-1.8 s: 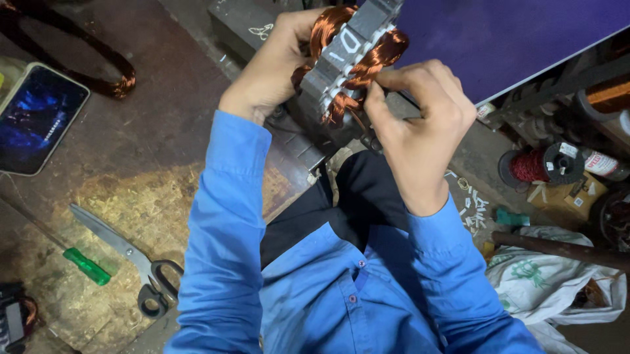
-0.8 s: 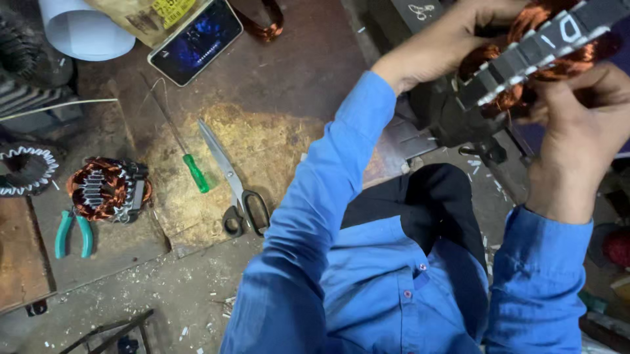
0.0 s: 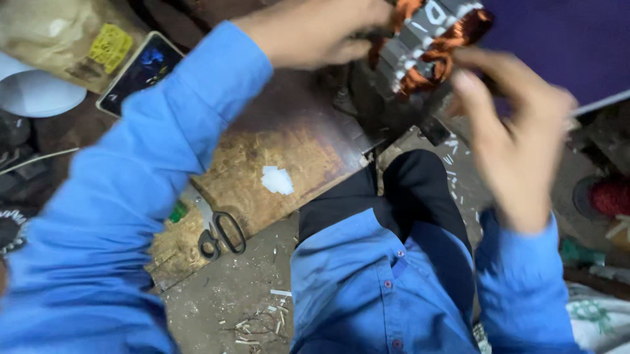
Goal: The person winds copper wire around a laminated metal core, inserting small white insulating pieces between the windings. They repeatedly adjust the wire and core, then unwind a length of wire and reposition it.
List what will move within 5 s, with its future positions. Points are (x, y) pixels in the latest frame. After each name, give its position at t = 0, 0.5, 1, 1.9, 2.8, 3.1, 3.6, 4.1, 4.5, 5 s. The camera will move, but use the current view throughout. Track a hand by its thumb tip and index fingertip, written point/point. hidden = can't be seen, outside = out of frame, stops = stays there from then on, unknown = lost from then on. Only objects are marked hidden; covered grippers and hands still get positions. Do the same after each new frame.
small white insulating piece: (278, 180) (278, 180) (278, 180) (278, 180) (278, 180) (278, 180) (328, 194) (328, 173) (323, 183) (378, 187)
small white insulating square: hidden hidden hidden hidden hidden hidden hidden (325, 166) (294, 150) (294, 150)
left hand: (372, 49)/(391, 28) (380, 47)/(400, 42) (358, 57)/(388, 45) (366, 69)/(371, 52) (263, 187)/(256, 179) (262, 195)/(258, 189) (312, 201)/(305, 187) (327, 180)/(326, 177) (322, 189)/(322, 186) (368, 188)/(366, 178)
right hand: (454, 90)/(456, 75) (419, 74)/(420, 82) (406, 94)/(411, 92) (406, 103)/(410, 109) (369, 167)/(362, 164) (310, 219)/(296, 189) (339, 197)/(339, 189) (335, 180)/(332, 155) (328, 191)/(322, 178) (373, 199)/(373, 184)

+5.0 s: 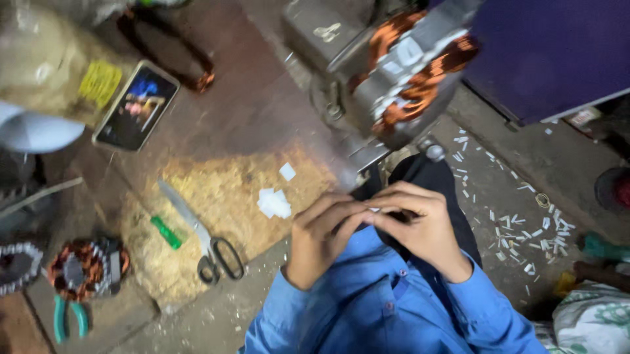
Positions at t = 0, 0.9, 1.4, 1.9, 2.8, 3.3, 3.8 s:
metal stator core with copper windings: (413, 67) (381, 87) (400, 72) (408, 67) (426, 57) stops
small white insulating piece: (374, 209) (392, 121) hidden hidden hidden hidden hidden
left hand: (363, 211)/(360, 201) (335, 150)/(348, 108) (355, 142)/(374, 94) (369, 142)/(380, 83) (398, 130)/(388, 77) (391, 59)/(396, 51) (374, 61)/(379, 55)
right hand: (371, 219)/(370, 204) (402, 129)/(407, 121) (399, 132)/(412, 131) (407, 118)/(414, 112) (411, 122)/(420, 112) (421, 116)/(441, 95) (421, 110)/(434, 86)

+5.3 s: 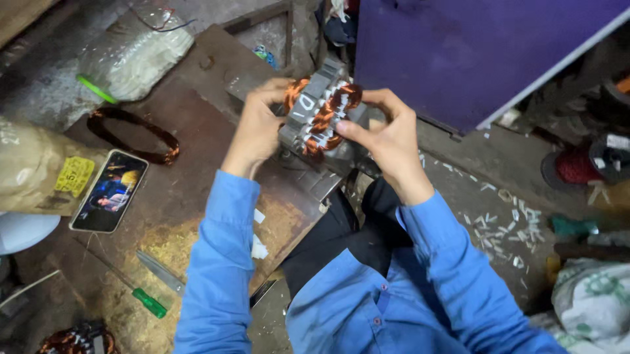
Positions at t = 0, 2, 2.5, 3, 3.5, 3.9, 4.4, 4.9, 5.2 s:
metal stator core with copper windings: (318, 110) hidden hidden (342, 97) (342, 97) (321, 112) (309, 121) (311, 123) (300, 137)
metal vise handle: (371, 169) (371, 169) (371, 169) (371, 169) (371, 169) (371, 169) (369, 173) (417, 119) (360, 201)

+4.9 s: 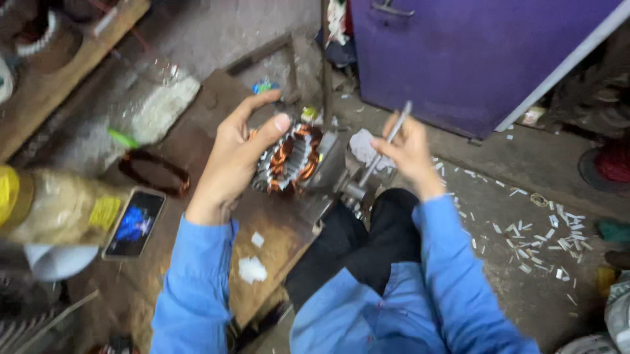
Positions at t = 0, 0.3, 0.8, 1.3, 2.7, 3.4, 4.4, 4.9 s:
metal stator core with copper windings: (287, 157) (278, 171) (276, 161) (288, 158) (298, 140) (294, 151) (289, 161) (290, 159)
metal vise handle: (384, 146) (345, 224) (354, 210) (354, 221) (394, 183) (376, 195) hidden hidden
left hand: (284, 119)/(282, 93) (262, 142)/(265, 122) (233, 149)/(247, 127) (272, 146)/(266, 123) (306, 132)/(300, 117) (282, 152)/(282, 115) (260, 213)/(267, 168) (261, 212)/(262, 169)
right hand: (361, 146)/(370, 142) (344, 258)/(335, 249) (351, 243)/(352, 231) (340, 256)/(343, 239) (379, 165)/(374, 174) (367, 193)/(357, 210) (287, 200)/(297, 191) (285, 201)/(291, 193)

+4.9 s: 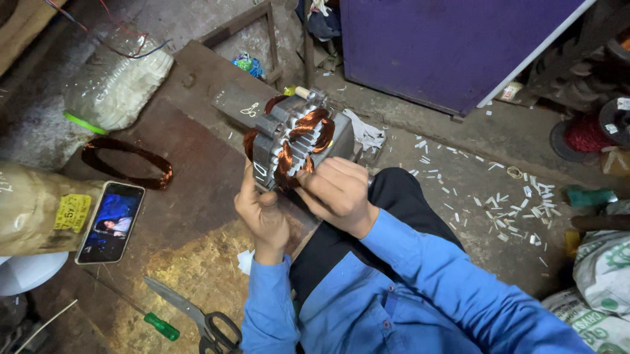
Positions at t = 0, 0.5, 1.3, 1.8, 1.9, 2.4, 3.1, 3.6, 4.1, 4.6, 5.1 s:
metal stator core with copper windings: (291, 140) (291, 143) (290, 141) (290, 141) (290, 141) (291, 141) (302, 133) hidden hidden hidden (304, 134)
left hand: (269, 199)/(260, 152) (287, 136)/(288, 103) (284, 146)/(280, 124) (292, 153)/(291, 140) (291, 151)/(289, 137) (284, 150)/(286, 131) (282, 164)/(275, 130) (227, 310)/(209, 306) (221, 301)/(218, 307) (215, 305)/(213, 312) (214, 310)/(209, 315)
right hand: (293, 186)/(301, 176) (333, 136)/(353, 112) (317, 148)/(344, 113) (324, 142)/(351, 124) (322, 143)/(349, 123) (342, 149)/(358, 121) (344, 161)/(343, 150) (303, 224)/(300, 212) unknown

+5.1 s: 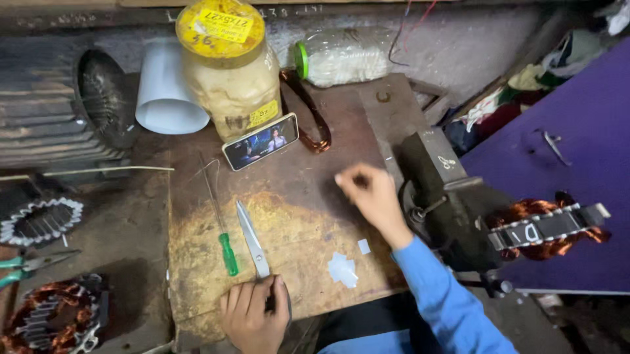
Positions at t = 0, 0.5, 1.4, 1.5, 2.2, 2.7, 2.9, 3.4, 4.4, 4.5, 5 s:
loose copper wire coil: (307, 111) (331, 116) (373, 234) (382, 253) (395, 245) (413, 272) (409, 272) (379, 279) (402, 273) stops
left hand: (277, 278)/(272, 279) (276, 277)/(271, 278) (370, 283)/(368, 260) (398, 265)/(403, 246) (427, 325)/(424, 293) (436, 345)/(440, 312) (432, 345)/(436, 313) (418, 346)/(428, 326) (423, 338)/(431, 328) (421, 335)/(429, 325) (425, 340)/(433, 327)
right hand: (338, 176)/(343, 178) (341, 118)/(352, 112) (409, 281)/(403, 279) (418, 315)/(412, 307) (440, 344)/(454, 325) (417, 346)/(432, 333) (419, 345)/(439, 339) (437, 341)/(444, 337) (432, 349)/(433, 350) (443, 345)/(452, 346) (434, 345)/(430, 347)

